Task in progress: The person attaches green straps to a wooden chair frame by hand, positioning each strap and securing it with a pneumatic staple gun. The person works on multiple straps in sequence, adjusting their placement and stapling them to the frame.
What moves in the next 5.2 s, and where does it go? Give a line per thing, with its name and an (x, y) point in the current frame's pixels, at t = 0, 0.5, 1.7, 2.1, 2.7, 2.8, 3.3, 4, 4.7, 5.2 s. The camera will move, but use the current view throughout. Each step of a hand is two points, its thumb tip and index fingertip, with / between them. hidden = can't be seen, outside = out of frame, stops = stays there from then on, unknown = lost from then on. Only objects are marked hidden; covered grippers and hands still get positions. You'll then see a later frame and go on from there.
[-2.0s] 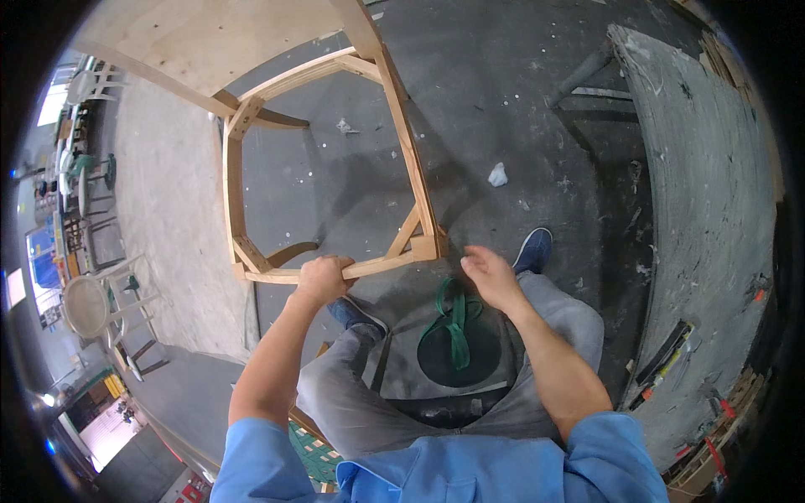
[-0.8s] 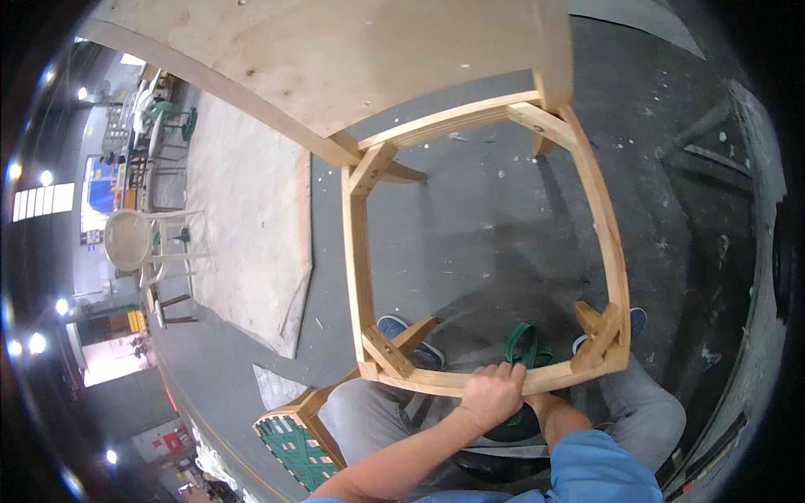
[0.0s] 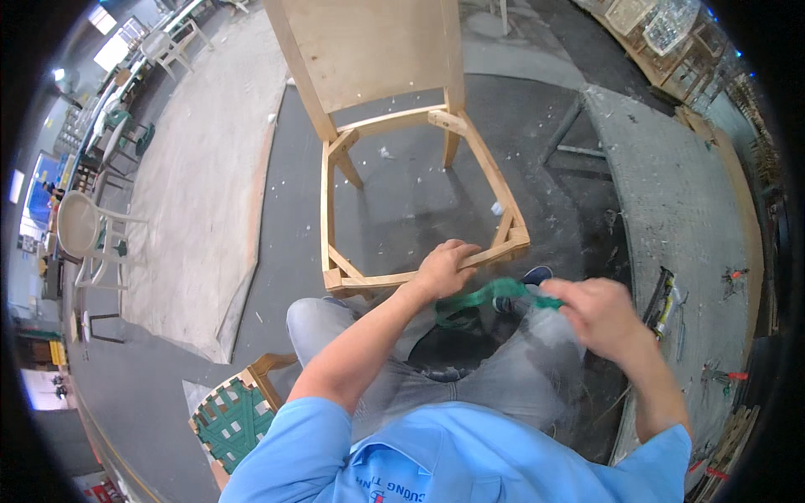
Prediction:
wooden chair frame with plywood back: (387, 122) (391, 121) (391, 121) (391, 121) (391, 121) (391, 121) (391, 121) (391, 121) (389, 123) (390, 139)
green webbing strap: (491, 294) (648, 324) (636, 320) (663, 298) (479, 282) (480, 288) (471, 234) (401, 294) (338, 281) (360, 311)
left hand: (482, 271)/(482, 245) (705, 266)/(703, 246) (480, 341)/(469, 345) (434, 279)/(433, 292) (479, 305)/(456, 242) (476, 324)/(448, 265) (420, 277)/(465, 278) (357, 242)/(378, 241) (312, 231)/(329, 239) (324, 265)/(339, 268)

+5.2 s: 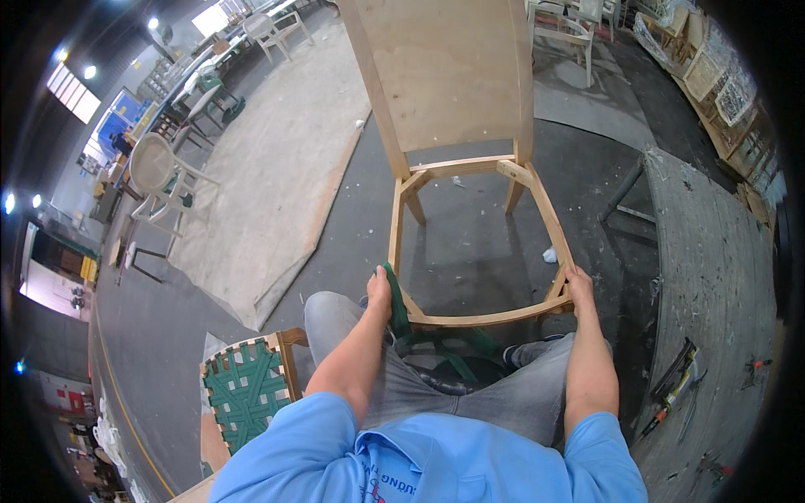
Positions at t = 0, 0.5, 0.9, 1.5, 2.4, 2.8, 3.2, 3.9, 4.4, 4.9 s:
green webbing strap: (398, 312) (399, 318) (424, 298) (462, 292) (461, 312) (463, 309) (453, 308) (449, 306) (444, 298) (435, 260)
left hand: (378, 262)/(390, 269) (378, 272)/(393, 280) (431, 295)/(439, 300) (467, 309)/(478, 309) (458, 281)/(458, 286) (454, 283)/(457, 287) (447, 283)/(452, 287) (442, 284)/(437, 274) (445, 263)/(439, 257) (421, 199)/(394, 193)
right hand: (566, 264)/(565, 260) (567, 273)/(566, 269) (553, 268)/(564, 255) (487, 275)/(464, 293) (471, 320)/(473, 308) (475, 289)/(479, 281) (466, 289)/(467, 279) (463, 276)/(461, 269) (459, 255)/(458, 250) (435, 185)/(437, 185)

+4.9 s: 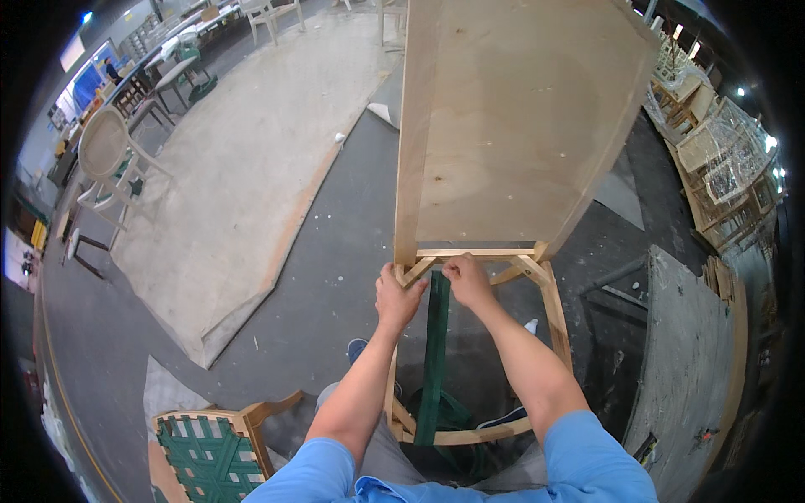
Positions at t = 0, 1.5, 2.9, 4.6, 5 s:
green webbing strap: (434, 358) (424, 345) (431, 351) stops
pneumatic staple gun: (645, 451) (645, 451) (667, 415) (471, 281) (461, 278)
left hand: (424, 282)/(390, 264) (424, 260)/(402, 264) (430, 258)/(410, 264) (434, 259)/(404, 261) (431, 264)/(397, 255)
right hand: (444, 268)/(446, 268) (425, 249)/(429, 237) (670, 404)/(670, 406) (452, 266)/(456, 270) (440, 265)/(445, 272)

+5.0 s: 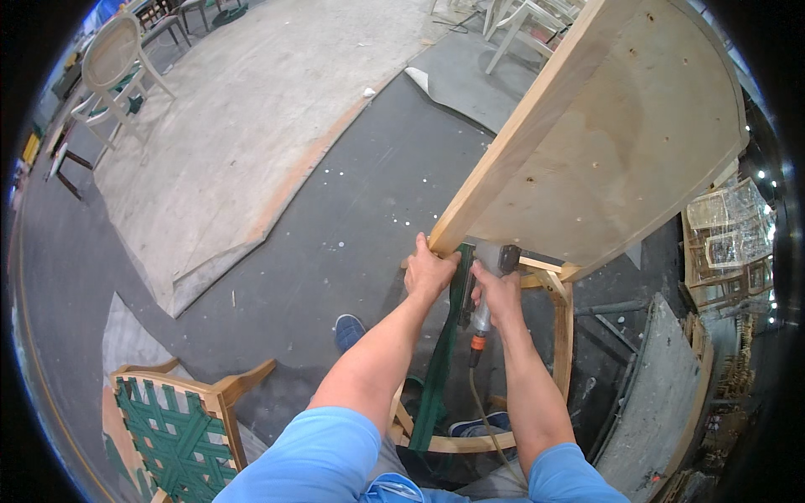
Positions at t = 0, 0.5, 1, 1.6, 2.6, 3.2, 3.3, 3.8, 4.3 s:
pneumatic staple gun: (487, 279) (480, 278) (475, 276) (480, 278) (599, 440) (560, 486) (555, 493) (558, 483) (551, 469)
left hand: (458, 256)/(419, 236) (457, 258)/(419, 234) (454, 257)/(417, 234) (454, 257)/(420, 234) (451, 258)/(417, 233) (548, 495)/(556, 487) outside/(552, 496) outside/(548, 491) (552, 495)/(554, 470)
right hand: (474, 261)/(475, 270) (469, 262)/(470, 270) (463, 262)/(465, 267) (466, 263)/(469, 272) (625, 413)/(596, 405) (595, 454)/(562, 457) (592, 464)/(563, 470) (586, 462)/(569, 466) (580, 446)/(557, 445)

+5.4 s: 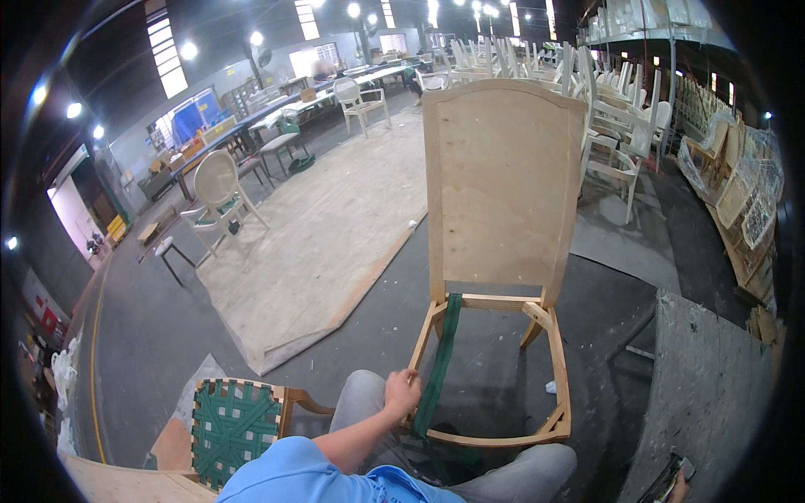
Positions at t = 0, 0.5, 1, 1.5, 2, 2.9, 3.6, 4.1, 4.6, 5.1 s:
wooden chair frame with plywood back: (493, 302) (495, 302) (498, 291) (501, 276) stops
green webbing strap: (439, 367) (439, 367) (439, 367) (439, 367) (455, 350) (453, 366) (459, 351) (462, 346) stops
left hand: (419, 378)/(415, 371) (431, 379)/(416, 390) (429, 369)/(427, 373) (422, 342)/(418, 337) (452, 397)/(445, 399) (436, 464)/(436, 454) (445, 418)/(447, 429) (450, 397)/(456, 419) stops
right hand: (679, 460)/(686, 468) (589, 405)/(596, 410) (571, 398)/(576, 393) (573, 382)/(587, 380) (540, 410)/(548, 405) (450, 399)/(445, 408) (444, 429)/(447, 435) (446, 423)/(445, 427) (462, 422)/(464, 427) (463, 398)/(455, 408)

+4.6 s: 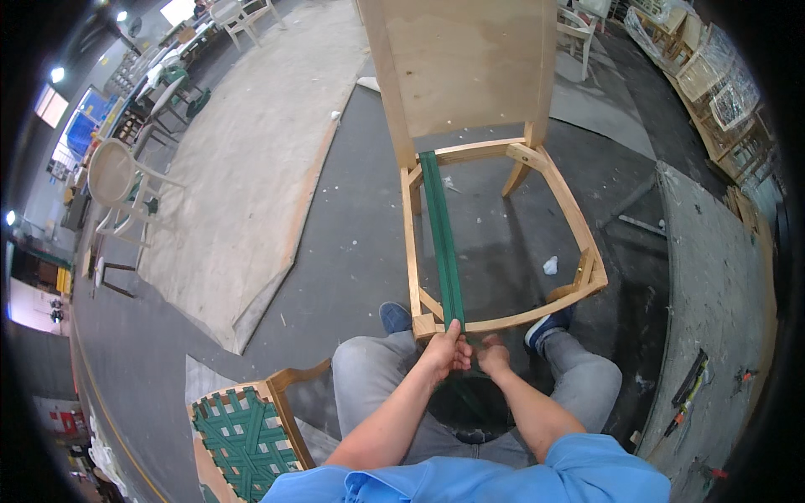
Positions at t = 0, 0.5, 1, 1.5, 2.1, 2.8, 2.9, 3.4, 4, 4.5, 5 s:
green webbing strap: (444, 245) (444, 247) (448, 252) (449, 260) (447, 262) (431, 262) (430, 262) (432, 251) (423, 242) (463, 244) (438, 243)
pneumatic staple gun: (689, 382) (689, 382) (689, 382) (689, 382) (689, 382) (689, 382) (689, 382) (689, 382) (689, 382) (689, 382) (708, 375)
left hand: (455, 318)/(466, 337) (457, 321)/(467, 339) (457, 331)/(465, 350) (460, 337)/(472, 358) (459, 341)/(473, 362) (389, 308)/(394, 312) (404, 296)/(409, 299) (455, 308)/(462, 317) (448, 309)/(449, 310) (463, 304)/(458, 311) (454, 295)/(452, 302)
right hand: (472, 338)/(476, 341) (468, 315)/(465, 331) (459, 327)/(455, 335) (458, 339)/(454, 342) (458, 334)/(455, 344) (453, 314)/(449, 320) (454, 312)/(449, 318) (450, 289)/(443, 301) (456, 301)/(447, 318) (708, 398)/(706, 402) (716, 372)/(714, 375)

